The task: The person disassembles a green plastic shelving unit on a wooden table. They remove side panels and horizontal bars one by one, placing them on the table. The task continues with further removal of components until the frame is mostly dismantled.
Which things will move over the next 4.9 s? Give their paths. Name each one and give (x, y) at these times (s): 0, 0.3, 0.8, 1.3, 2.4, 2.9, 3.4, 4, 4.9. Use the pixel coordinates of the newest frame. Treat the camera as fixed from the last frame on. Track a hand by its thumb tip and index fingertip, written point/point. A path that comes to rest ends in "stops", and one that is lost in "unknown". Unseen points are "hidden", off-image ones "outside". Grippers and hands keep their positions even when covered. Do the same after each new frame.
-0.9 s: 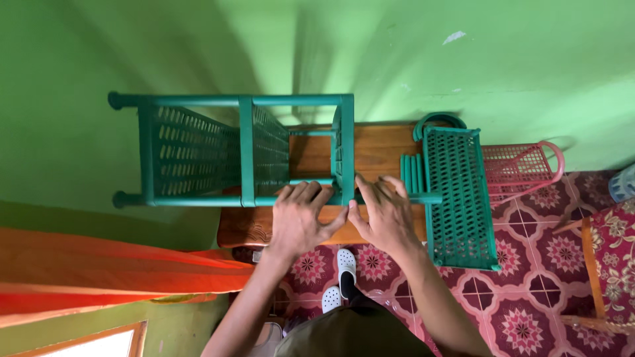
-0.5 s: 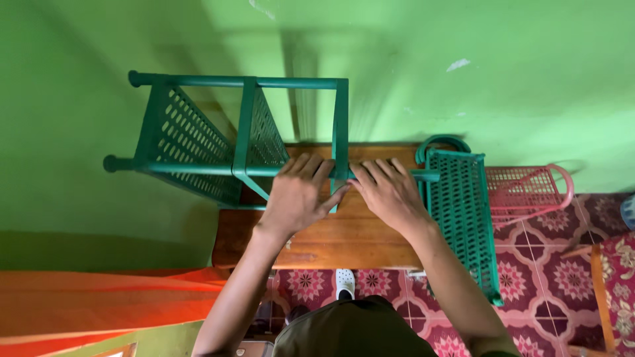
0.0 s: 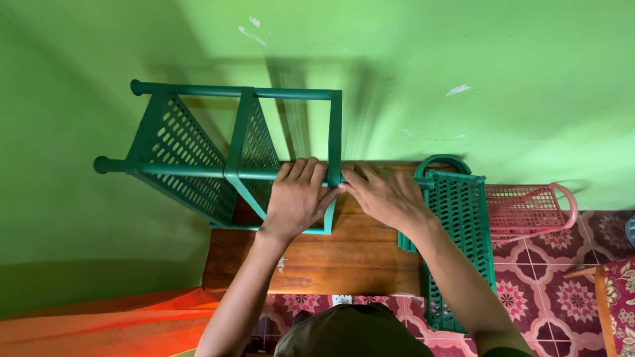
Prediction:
short green plastic tube: (389, 180) (387, 176) (376, 183) (366, 215) (404, 252) (407, 222) (411, 227) stops
green plastic shelving unit: (240, 154) (242, 152) (242, 153) (230, 155) (230, 155) (230, 155) (230, 155) (230, 155) (255, 151)
left hand: (339, 190)/(321, 171) (340, 190)/(321, 171) (338, 191)/(318, 171) (346, 228)/(323, 198) (396, 258)/(392, 252) (396, 242)/(387, 237) (400, 240)/(393, 235) (356, 243)/(349, 246) (350, 191)/(322, 179)
right hand: (344, 188)/(349, 171) (343, 188)/(351, 174) (343, 190)/(352, 173) (359, 211)/(359, 210) (392, 245)/(397, 238) (403, 242)/(402, 234) (404, 241)/(402, 235) (371, 236)/(376, 239) (337, 182)/(338, 168)

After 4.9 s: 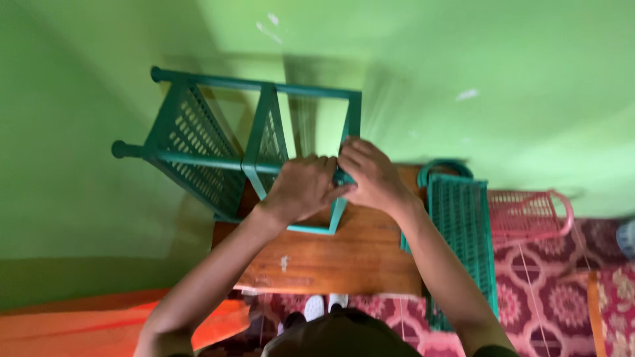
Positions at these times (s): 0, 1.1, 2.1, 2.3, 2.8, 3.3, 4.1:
left hand: (353, 188)/(325, 175) (354, 194)/(321, 182) (352, 198)/(321, 185) (353, 199)/(319, 185) (356, 199)/(320, 183) (359, 198)/(317, 188) (351, 189)/(325, 159)
right hand: (340, 179)/(341, 164) (343, 181)/(348, 173) (341, 194)/(347, 176) (341, 194)/(349, 178) (345, 197)/(349, 178) (341, 199)/(348, 178) (346, 192)/(337, 161)

